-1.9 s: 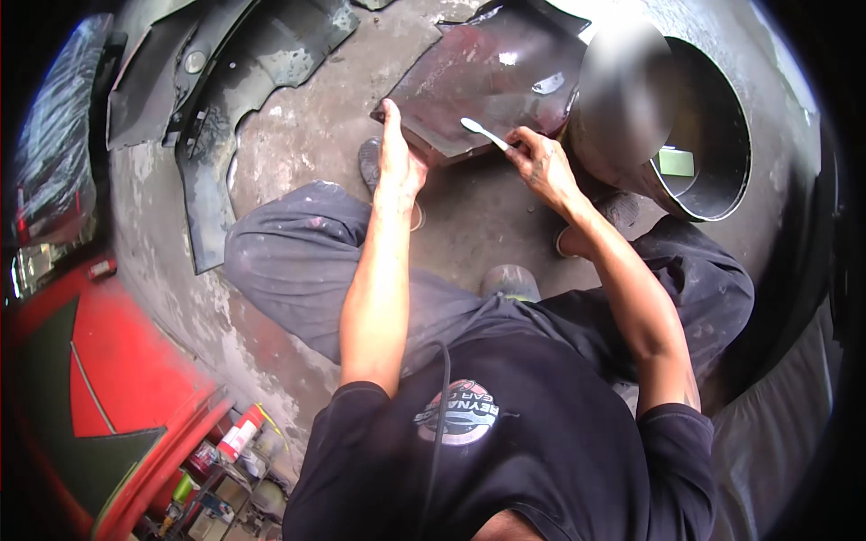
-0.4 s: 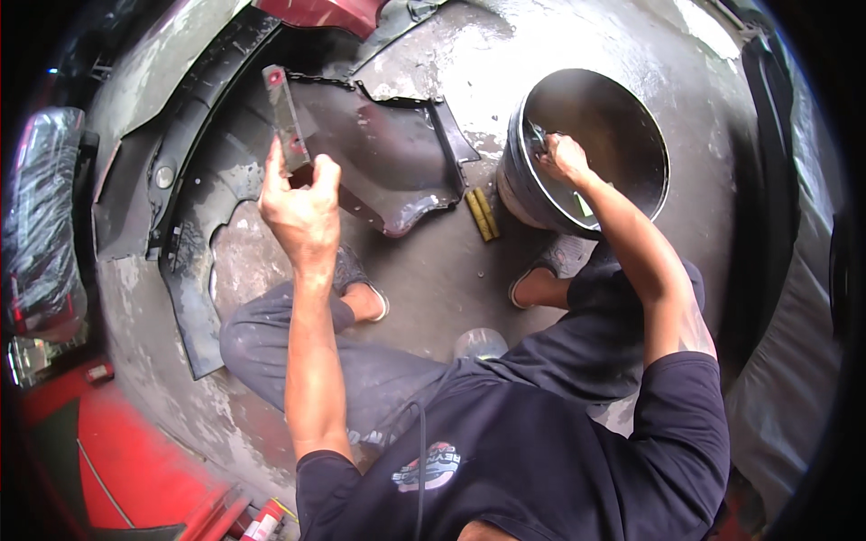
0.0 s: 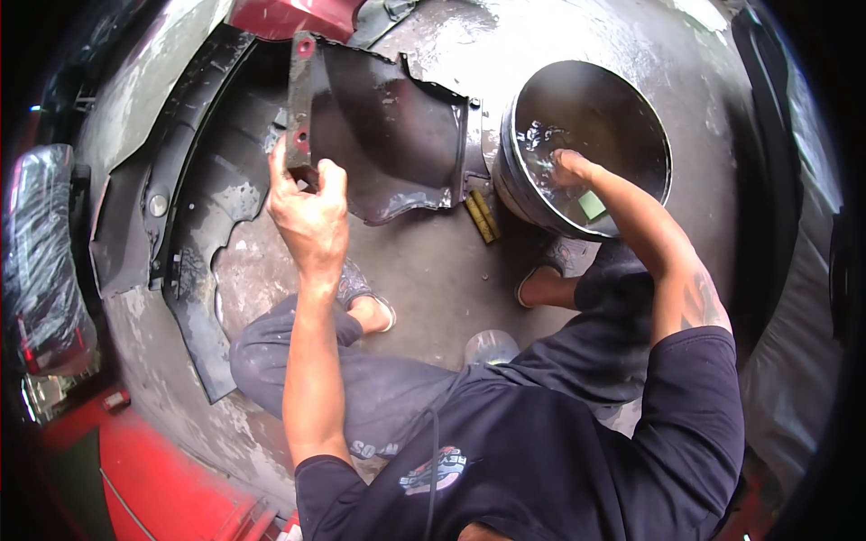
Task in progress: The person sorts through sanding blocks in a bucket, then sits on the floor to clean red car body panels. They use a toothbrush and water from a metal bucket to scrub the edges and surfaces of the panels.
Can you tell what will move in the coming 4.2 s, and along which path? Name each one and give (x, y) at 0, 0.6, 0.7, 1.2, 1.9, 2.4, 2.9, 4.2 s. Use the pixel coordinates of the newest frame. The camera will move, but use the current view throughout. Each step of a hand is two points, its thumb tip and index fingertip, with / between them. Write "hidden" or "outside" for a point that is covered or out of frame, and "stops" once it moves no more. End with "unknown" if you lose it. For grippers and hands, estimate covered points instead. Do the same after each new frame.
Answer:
red and black car body panel: (382, 133) (366, 107) (372, 103) (376, 113) (433, 160) (462, 180) (455, 172) (400, 142)
toothbrush: hidden hidden hidden hidden (666, 95) (373, 26) outside (369, 112)
purple rag: hidden hidden hidden hidden (606, 100) (386, 82) (392, 57) (348, 130)
left hand: (332, 158)/(307, 128) (322, 143)/(292, 115) (328, 138)/(299, 108) (331, 141)/(307, 111) (393, 119)/(361, 82) (447, 93)/(410, 60) (424, 100)/(398, 52) (324, 165)/(315, 143)
right hand: (562, 187)/(562, 181) (544, 212)/(543, 207) (541, 208)/(540, 203) (532, 203)/(527, 200) (643, 74)/(625, 53) (381, 46)/(391, 32) (375, 27)/(388, 5) (344, 145)/(347, 136)

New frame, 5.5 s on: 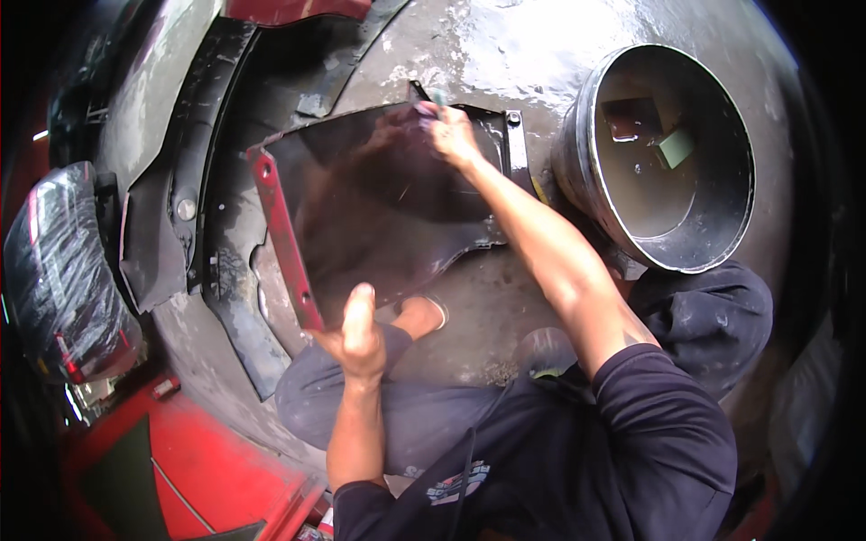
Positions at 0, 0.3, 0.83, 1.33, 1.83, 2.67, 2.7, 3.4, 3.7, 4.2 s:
red and black car body panel: (379, 203) (384, 204) (397, 203) (404, 200) (395, 205) (374, 203) (371, 204) (398, 193) (388, 206) (384, 204)
toothbrush: (438, 103) (459, 130) (495, 136) (496, 181) (505, 211) (426, 93) (420, 91) (356, 130) (334, 163) (318, 204)
purple rag: (428, 116) (462, 123) (503, 126) (520, 154) (527, 184) (405, 98) (399, 95) (340, 147) (325, 151) (282, 209)
left hand: (361, 292)/(328, 255) (382, 295)/(348, 255) (409, 288)/(351, 261) (413, 296)/(359, 257) (392, 276)/(353, 244) (365, 298)/(336, 263) (365, 301)/(333, 263) (348, 264)/(308, 236) (346, 269)/(314, 239) (293, 275)/(284, 225)
right hand: (433, 122)/(427, 106) (464, 140)/(464, 131) (503, 155)/(500, 128) (508, 181)/(509, 160) (514, 210)/(518, 202) (409, 95)/(403, 86) (406, 91)/(399, 82) (350, 158)/(340, 139) (358, 158)/(339, 130) (301, 235)/(285, 218)

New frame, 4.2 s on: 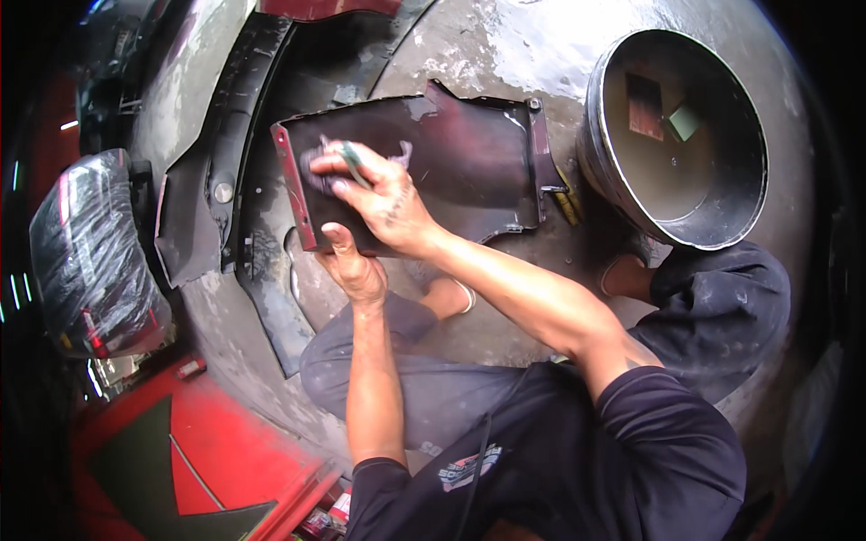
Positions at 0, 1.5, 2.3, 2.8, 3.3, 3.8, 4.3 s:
red and black car body panel: (417, 169) (413, 169) (415, 172) (418, 163) (415, 164) (423, 157) (448, 153)
toothbrush: (356, 165) (437, 166) (423, 201) (447, 174) (494, 215) (487, 189) (514, 100)
purple rag: (322, 168) (414, 200) (421, 189) (447, 193) (509, 169) (520, 156) (538, 108)
left hand: (328, 225)/(323, 186) (379, 208)/(355, 185) (377, 220)/(362, 198) (382, 206)/(368, 187) (398, 214)/(379, 189) (414, 218)/(386, 184) (450, 240)/(449, 233)
right hand: (339, 192)/(324, 176) (416, 198)/(406, 187) (425, 203)/(412, 180) (455, 192)/(456, 187) (504, 192)/(501, 163) (497, 181)/(500, 152) (514, 122)/(518, 114)

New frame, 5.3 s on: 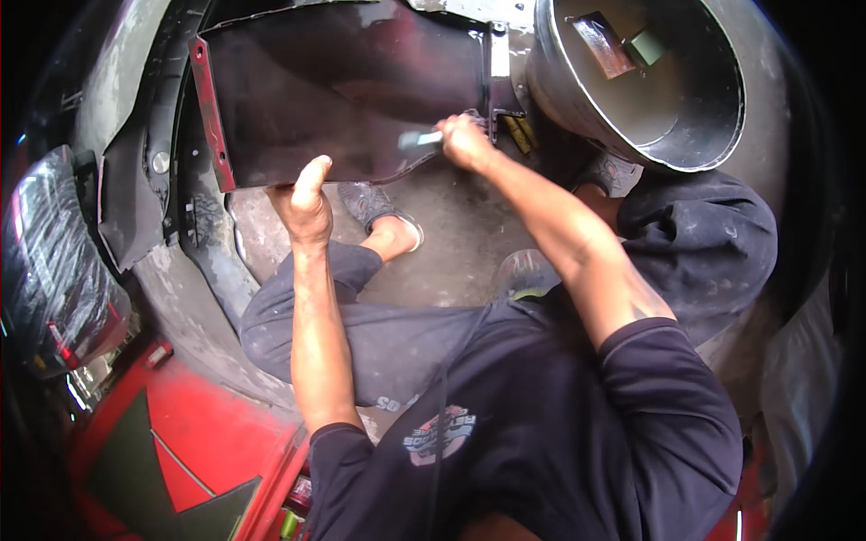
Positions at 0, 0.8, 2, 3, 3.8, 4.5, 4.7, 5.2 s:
red and black car body panel: (345, 92) (327, 118) (327, 105) (356, 97) (331, 111) (389, 141) (394, 132) (353, 98)
toothbrush: (426, 138) (416, 155) (303, 192) (229, 124) (474, 91) (479, 72) (461, 125) (486, 89)
purple rag: (468, 124) (452, 134) (402, 164) stops
left hand: (318, 163)/(303, 145) (307, 209)/(291, 193) (303, 212)/(300, 194) (308, 168)/(303, 145) (289, 185)/(274, 175) (354, 214)/(337, 199) (341, 211)/(333, 202) (301, 201)/(291, 180)
right hand: (441, 137)/(430, 130) (435, 160)/(431, 155) (321, 190)/(308, 182) (237, 141)/(245, 143) (474, 114)/(473, 110) (472, 95)/(476, 98) (467, 151)/(468, 136) (493, 124)/(494, 94)

